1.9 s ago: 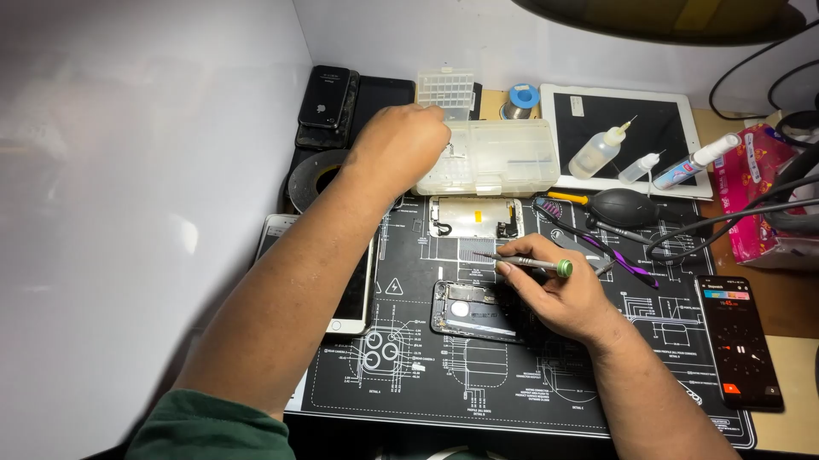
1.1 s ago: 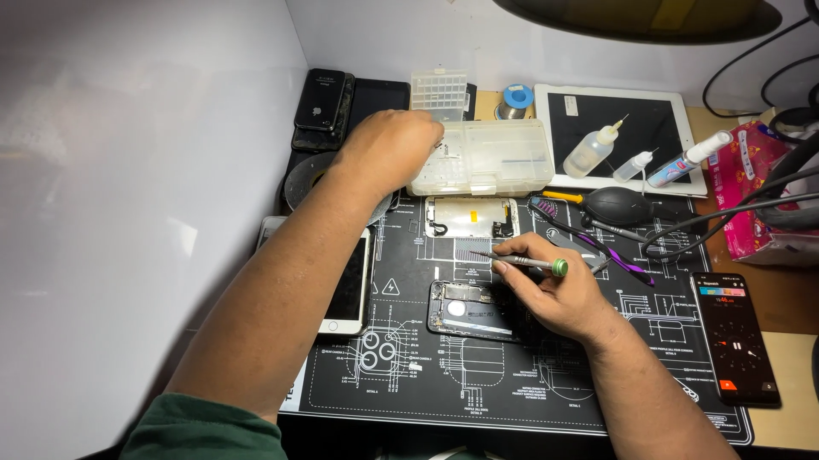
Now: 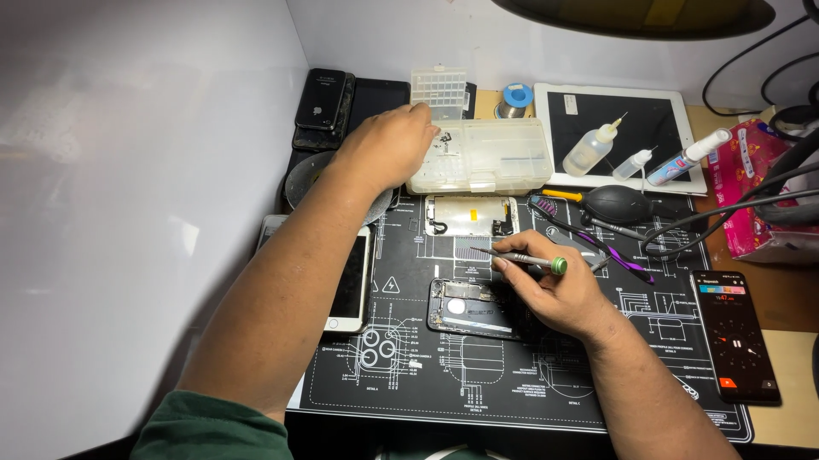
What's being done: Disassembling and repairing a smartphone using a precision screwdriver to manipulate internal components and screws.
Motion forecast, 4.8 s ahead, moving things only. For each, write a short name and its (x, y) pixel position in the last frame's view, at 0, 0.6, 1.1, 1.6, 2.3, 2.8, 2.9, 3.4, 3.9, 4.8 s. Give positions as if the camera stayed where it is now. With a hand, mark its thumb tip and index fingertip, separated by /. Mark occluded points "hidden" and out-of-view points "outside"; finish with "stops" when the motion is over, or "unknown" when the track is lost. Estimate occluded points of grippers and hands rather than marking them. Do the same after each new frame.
green-capped precision screwdriver: (522, 258) (522, 259) (523, 261) (522, 261) (525, 259) (528, 201) (516, 171) (468, 147) (463, 141) (459, 153)
left hand: (424, 126)/(417, 136) (421, 123)/(413, 141) (419, 130)/(414, 144) (412, 146)/(404, 159) (416, 144)/(416, 150) (399, 132)/(409, 140) (401, 136)/(412, 142) (398, 143)/(410, 151) stops
right hand: (500, 260)/(494, 251) (502, 263)/(496, 252) (500, 263)/(494, 251) (499, 259)/(493, 247) (502, 259)/(496, 246) (498, 206)/(494, 192) (487, 177)/(481, 167) (448, 154)/(447, 152) (442, 148)/(439, 146) (445, 161)/(441, 155)

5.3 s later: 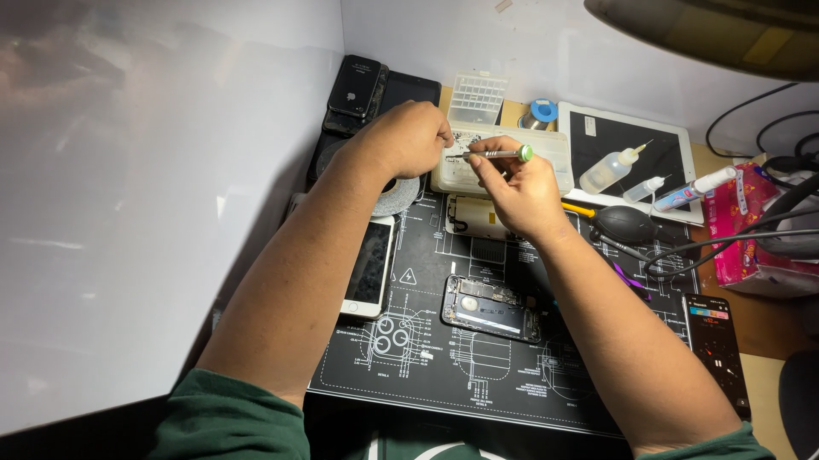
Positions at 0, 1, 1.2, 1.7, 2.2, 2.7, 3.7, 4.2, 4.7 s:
green-capped precision screwdriver: (491, 155) (512, 149) (538, 148) (611, 206) (594, 240) (583, 243) (580, 239) (586, 244) (588, 243)
left hand: (442, 140)/(450, 148) (439, 139)/(448, 151) (439, 127)/(443, 146) (434, 107)/(419, 121) (462, 112)/(456, 117) (451, 108)/(447, 116) (455, 110)/(457, 110) (456, 109)/(437, 126) (458, 110)/(447, 123)
right hand: (477, 160)/(472, 155) (492, 154)/(487, 148) (517, 149)/(515, 140) (585, 207)/(580, 198) (570, 237)/(566, 226) (565, 241)/(561, 230) (564, 237)/(559, 228) (564, 245)/(561, 237) (566, 243)/(565, 236)

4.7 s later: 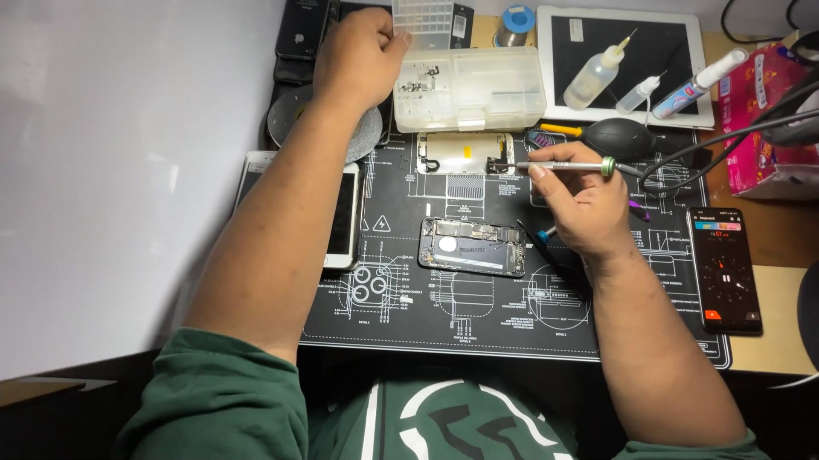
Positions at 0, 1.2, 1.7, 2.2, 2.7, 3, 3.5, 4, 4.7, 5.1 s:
translucent plastic screw organizer box: (468, 88) (468, 115) stops
left hand: (405, 34)/(395, 52) (436, 271)/(444, 213) (434, 274)/(452, 225) (429, 276)/(450, 227) (430, 276)/(450, 224) (423, 276)/(450, 226) (419, 276)/(452, 228) (411, 279)/(451, 226) stops

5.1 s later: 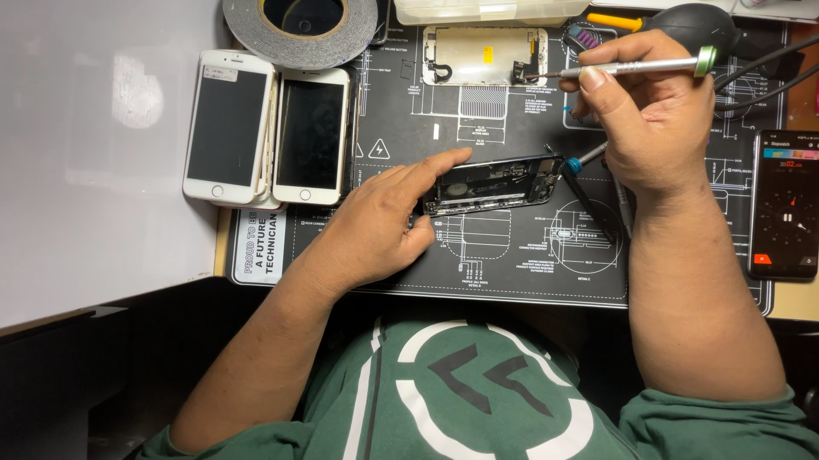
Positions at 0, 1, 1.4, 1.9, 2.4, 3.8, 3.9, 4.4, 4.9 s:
green-capped precision screwdriver: (628, 68) (629, 67) (628, 68) (627, 66) (629, 62) outside outside outside outside
opened smartphone chassis: (491, 184) (489, 181) (490, 181) (492, 183) (490, 182) (464, 199) stops
left hand: (416, 220)/(468, 151) (421, 220)/(460, 140) (421, 219)/(464, 145) (418, 219)/(469, 155) (417, 217)/(467, 149) (437, 247)/(443, 162) stops
right hand: (585, 67)/(586, 63) (587, 67)/(587, 61) (586, 65)/(587, 61) (586, 64)/(587, 63) (588, 63)/(587, 58) outside outside outside outside

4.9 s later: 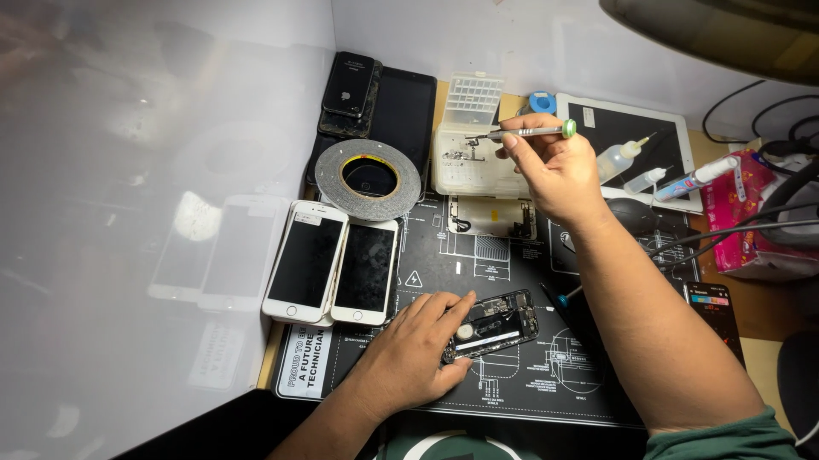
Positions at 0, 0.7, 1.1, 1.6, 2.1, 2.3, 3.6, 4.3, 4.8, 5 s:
green-capped precision screwdriver: (525, 132) (600, 239) (630, 261) (607, 261) (621, 294) (623, 300) hidden hidden (643, 313) (643, 313)
red-capped precision screwdriver: (612, 335) (612, 335) (612, 335) (612, 335) (612, 335) (612, 335) (612, 335) (612, 335) (608, 319) (605, 318)
detached white phone screen assembly: (491, 216) (491, 216) (491, 216) (491, 216) (496, 215) (496, 215) (503, 232) (501, 228) (515, 233) (504, 233)
left hand: (468, 362)/(472, 294) (507, 290)/(504, 277) (441, 259)/(449, 256) (459, 245)/(468, 232) (484, 221)/(471, 211) (481, 219)/(474, 207) (480, 219)/(476, 203) (477, 223)/(461, 213) (525, 251)/(508, 263) (494, 263)/(487, 298)
right hand: (506, 137)/(504, 131) (586, 248)/(578, 231) (613, 264)/(607, 259) (614, 279)/(631, 285) (629, 314)/(640, 308) (631, 319)/(641, 316) (551, 262)/(551, 252) (597, 280)/(594, 269) (603, 329)/(612, 333) (600, 327)/(614, 333)

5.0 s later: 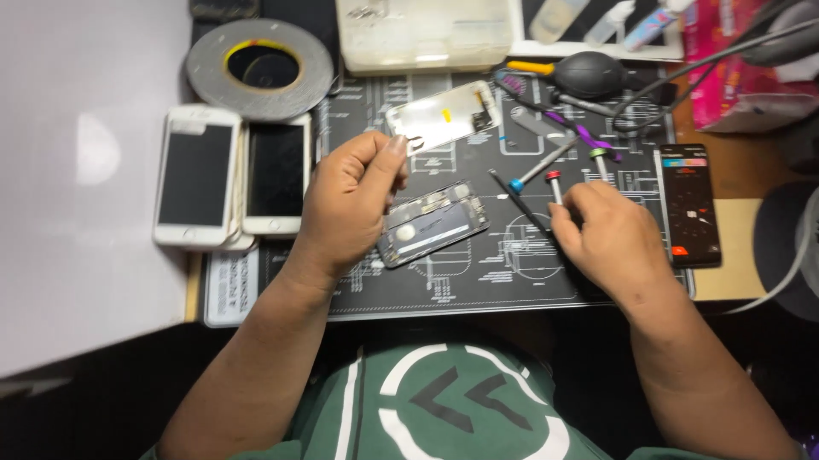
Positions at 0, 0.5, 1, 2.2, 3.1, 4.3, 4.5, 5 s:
red-capped precision screwdriver: (559, 198) (485, 192) (424, 196) (415, 210) (431, 245) (475, 205) (459, 210) (451, 207)
left hand: (402, 142)/(400, 187) (352, 212)/(354, 217) (355, 210)/(374, 217) (354, 203)/(375, 211) (361, 267)/(360, 234) (396, 266)/(401, 212) stops
right hand: (557, 210)/(573, 214) (488, 193)/(508, 174) (421, 212)/(436, 187) (401, 219)/(406, 204) (424, 250)/(429, 237) (478, 225)/(541, 144) (470, 230)/(492, 167) (462, 227)/(484, 161)

